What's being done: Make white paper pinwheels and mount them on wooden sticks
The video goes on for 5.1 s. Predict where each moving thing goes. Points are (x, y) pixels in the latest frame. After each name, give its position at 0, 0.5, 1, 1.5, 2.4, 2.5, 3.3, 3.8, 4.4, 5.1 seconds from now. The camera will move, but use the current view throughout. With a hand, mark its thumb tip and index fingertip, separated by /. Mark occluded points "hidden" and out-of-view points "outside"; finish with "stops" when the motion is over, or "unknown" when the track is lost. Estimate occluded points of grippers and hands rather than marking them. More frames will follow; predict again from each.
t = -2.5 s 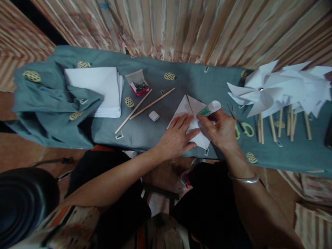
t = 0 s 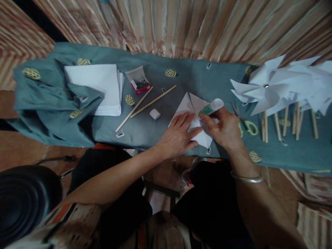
green and white glue stick: (211, 108) (208, 109) (224, 112) (238, 110) (215, 115) (214, 116) (206, 120) (204, 123) (199, 124) (192, 124)
small white glue cap: (155, 114) (155, 114) (155, 114) (155, 114) (177, 126) (180, 133) (179, 128) (178, 126) (178, 125) (177, 128)
left hand: (198, 145)/(202, 130) (198, 145)/(201, 129) (197, 145)/(201, 130) (185, 134)/(192, 115) (167, 117)/(172, 116) (173, 119)/(178, 115) (189, 133)/(187, 125) (185, 132)/(186, 115) (183, 132)/(186, 116) (185, 131)/(189, 121)
right hand: (201, 115)/(204, 115) (200, 117)/(202, 117) (212, 118)/(213, 117) (242, 106)/(236, 109) (218, 111)/(220, 113) (218, 111)/(219, 114) (212, 118)/(209, 116) (208, 124)/(207, 119) (204, 125)/(204, 120) (199, 124)/(192, 120)

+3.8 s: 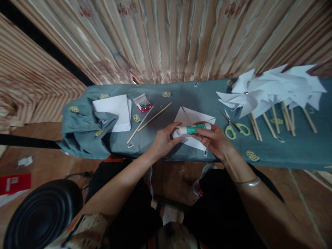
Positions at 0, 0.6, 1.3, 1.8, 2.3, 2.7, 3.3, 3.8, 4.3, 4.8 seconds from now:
green and white glue stick: (194, 129) (192, 131) (186, 131) (162, 119) stops
small white glue cap: (176, 134) (176, 133) (174, 136) (163, 130) (153, 126) stops
left hand: (182, 138)/(182, 125) (181, 138)/(182, 125) (182, 137)/(184, 129) (158, 126)/(158, 119) (192, 148)/(194, 139) (192, 142)/(192, 141) (190, 140)/(192, 138) (188, 139)/(192, 137) stops
right hand: (196, 129)/(197, 126) (193, 130)/(194, 127) (188, 130)/(186, 127) (203, 127)/(201, 122) (207, 140)/(198, 135) (208, 143)/(198, 138) (198, 132)/(198, 133) (198, 132)/(197, 129) (198, 134)/(192, 131) (197, 134)/(191, 130)

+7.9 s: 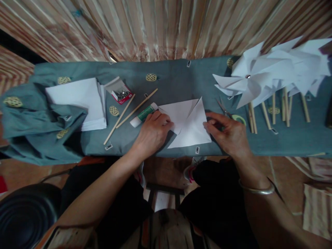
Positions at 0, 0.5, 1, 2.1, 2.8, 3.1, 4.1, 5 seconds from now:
left hand: (168, 127)/(172, 127) (169, 133)/(177, 131) (187, 152)/(185, 143) (182, 145)/(183, 134) (179, 142)/(183, 136) (178, 142)/(183, 136) (178, 142)/(183, 138) (169, 133)/(174, 125)
right hand: (206, 123)/(205, 115) (204, 133)/(204, 123) (207, 142)/(193, 131) (190, 134)/(190, 136) (188, 131)/(189, 134) (189, 132)/(189, 134) (188, 134)/(176, 126) (192, 135)/(179, 128)

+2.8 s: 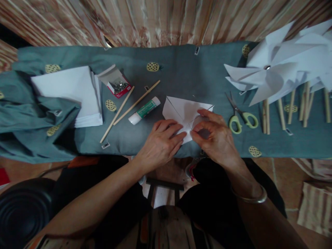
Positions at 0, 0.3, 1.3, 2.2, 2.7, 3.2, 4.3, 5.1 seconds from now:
white paper square with diagonal cuts: (187, 121) (187, 121) (187, 121) (184, 121) (187, 123) (188, 131) (199, 130) (196, 131)
left hand: (182, 142)/(187, 135) (182, 142)/(187, 135) (182, 142)/(187, 137) (172, 131)/(177, 123) (174, 133)/(177, 121) (174, 130)/(179, 117) (190, 150)/(191, 146) (187, 158)/(190, 151)
right hand: (192, 130)/(193, 133) (193, 131)/(194, 133) (193, 134)/(180, 124) (197, 134)/(183, 126) (204, 113)/(201, 97) (207, 121)/(205, 109) (226, 143)/(213, 134) (204, 140)/(202, 140)

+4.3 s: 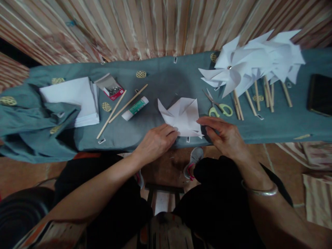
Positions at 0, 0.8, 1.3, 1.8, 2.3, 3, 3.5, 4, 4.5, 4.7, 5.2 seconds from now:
left hand: (175, 138)/(177, 136) (173, 146)/(177, 140) (174, 144)/(180, 135) (174, 146)/(180, 138) (175, 145)/(180, 137) (175, 145)/(180, 137) (175, 144)/(180, 138) (177, 142)/(179, 136) (178, 140)/(179, 136) (178, 138)/(179, 135) (178, 136)/(179, 133)
right hand: (205, 129)/(195, 123) (186, 128)/(184, 128) (183, 126)/(181, 127) (181, 125)/(179, 126) (182, 125)/(179, 126) (181, 124)/(176, 124) (184, 131)/(173, 124) (187, 131)/(175, 124) (184, 131)/(173, 123) (185, 129)/(175, 123) (192, 109)/(188, 98)

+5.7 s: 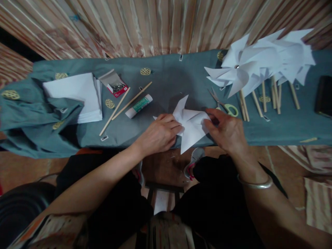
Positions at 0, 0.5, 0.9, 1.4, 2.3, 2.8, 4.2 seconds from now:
right hand: (206, 119)/(204, 110) (212, 129)/(210, 121) (217, 135)/(211, 133) (217, 134)/(209, 134) (197, 136)/(189, 129) (193, 131)/(192, 135) (191, 127)/(190, 132)

